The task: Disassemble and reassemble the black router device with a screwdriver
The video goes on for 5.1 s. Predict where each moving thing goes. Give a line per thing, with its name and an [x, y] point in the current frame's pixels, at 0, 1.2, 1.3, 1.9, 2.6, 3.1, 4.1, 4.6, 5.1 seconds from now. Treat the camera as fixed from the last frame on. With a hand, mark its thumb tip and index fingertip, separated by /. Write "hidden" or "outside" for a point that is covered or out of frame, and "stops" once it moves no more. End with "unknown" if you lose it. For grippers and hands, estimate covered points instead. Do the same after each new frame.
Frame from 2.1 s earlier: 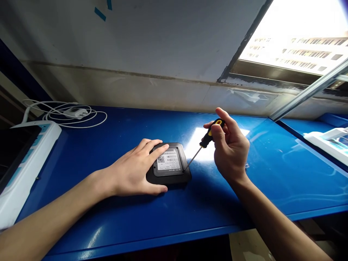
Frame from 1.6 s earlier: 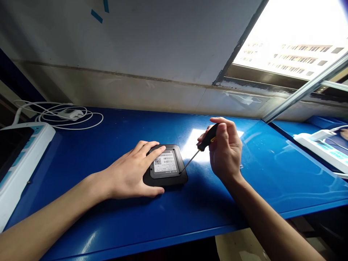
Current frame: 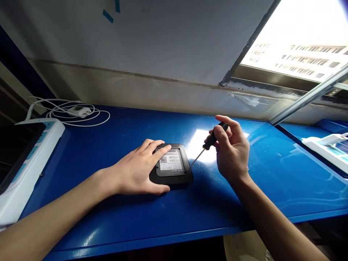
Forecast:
black and yellow screwdriver: [206, 146] [193, 145] [190, 147] [188, 148] stops
right hand: [214, 127]/[214, 119] [207, 131]/[208, 122] [203, 134]/[204, 124] [202, 135]/[203, 124] [205, 135]/[202, 119] [200, 136]/[200, 121] [200, 134]/[199, 122] [199, 135]/[197, 125] [197, 140]/[200, 118]

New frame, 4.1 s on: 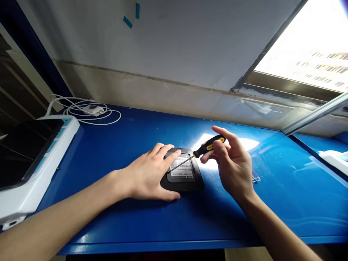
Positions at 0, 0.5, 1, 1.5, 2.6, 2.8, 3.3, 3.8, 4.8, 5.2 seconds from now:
black and yellow screwdriver: [197, 153] [197, 154] [197, 152] [203, 149] [217, 141] stops
right hand: [213, 141]/[211, 127] [211, 141]/[209, 131] [209, 147]/[212, 124] [213, 139]/[226, 122] [234, 132]/[239, 120] [241, 132]/[240, 119] [240, 133]/[238, 121] [239, 130]/[238, 120] [233, 131]/[239, 121] [235, 131]/[241, 122]

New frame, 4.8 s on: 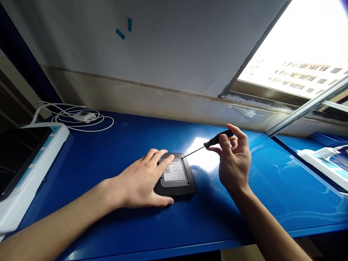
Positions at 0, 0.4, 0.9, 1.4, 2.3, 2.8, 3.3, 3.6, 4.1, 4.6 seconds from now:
black and yellow screwdriver: [208, 144] [208, 145] [208, 143] [210, 155] [209, 156] [211, 157] [211, 157] [211, 157] [197, 154] [190, 159]
right hand: [221, 134]/[226, 125] [222, 135]/[227, 126] [217, 135]/[226, 124] [218, 139]/[224, 128] [220, 139]/[222, 130] [231, 138]/[222, 132] [230, 139]/[222, 130] [221, 138]/[220, 129] [215, 142]/[216, 134] [206, 148]/[209, 138]

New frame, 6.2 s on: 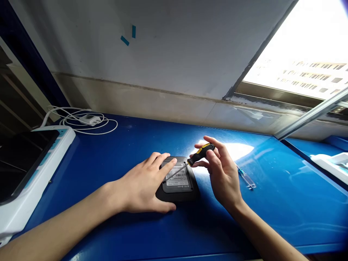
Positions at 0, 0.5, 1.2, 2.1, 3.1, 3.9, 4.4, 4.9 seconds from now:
black and yellow screwdriver: [191, 160] [191, 161] [191, 161] [201, 171] [201, 174] stops
clear blue-handled screwdriver: [240, 170] [240, 170] [240, 170] [240, 170] [240, 170] [231, 190] [231, 193] [222, 183]
right hand: [207, 149]/[204, 139] [206, 149]/[204, 138] [205, 150]/[203, 139] [190, 152]/[190, 148] [245, 179]/[247, 178] [250, 187]/[243, 188] [250, 186]/[239, 185] [238, 171]/[225, 167]

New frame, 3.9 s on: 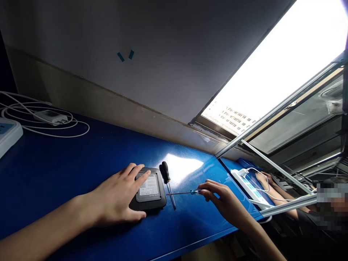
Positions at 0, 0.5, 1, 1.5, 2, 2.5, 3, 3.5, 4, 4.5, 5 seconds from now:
clear blue-handled screwdriver: [190, 192] [191, 194] [187, 185] [187, 188] [191, 192] [196, 189] [192, 189] [186, 184] [191, 185] [194, 188] [193, 189]
right hand: [200, 191]/[196, 192] [200, 190]/[194, 190] [195, 178]/[187, 176] [190, 184]/[182, 181] [197, 185]/[191, 189] [204, 185]/[196, 187] [199, 184]/[193, 185] [190, 177]/[182, 180] [197, 181]/[190, 182] [200, 186]/[193, 187] [199, 189]/[191, 187]

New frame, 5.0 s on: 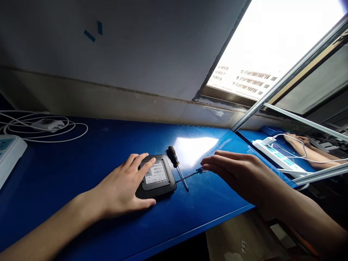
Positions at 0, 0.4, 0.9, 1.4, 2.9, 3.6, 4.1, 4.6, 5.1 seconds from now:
clear blue-handled screwdriver: [197, 172] [188, 173] [200, 176] [202, 167] [193, 161] [189, 168] [207, 160] [204, 160] [204, 160]
left hand: [152, 198]/[154, 159] [152, 196]/[153, 158] [152, 197]/[154, 158] [146, 194]/[153, 156] [142, 193]/[153, 157] [141, 193]/[153, 157] [145, 197]/[154, 155] [150, 197]/[154, 156] [152, 201]/[157, 157]
right hand: [206, 171]/[198, 169] [193, 167]/[187, 169] [210, 170]/[204, 174] [213, 162]/[206, 165] [200, 156]/[196, 160] [197, 164]/[191, 169] [216, 159]/[212, 160] [172, 166]/[173, 155] [157, 150]/[166, 160]

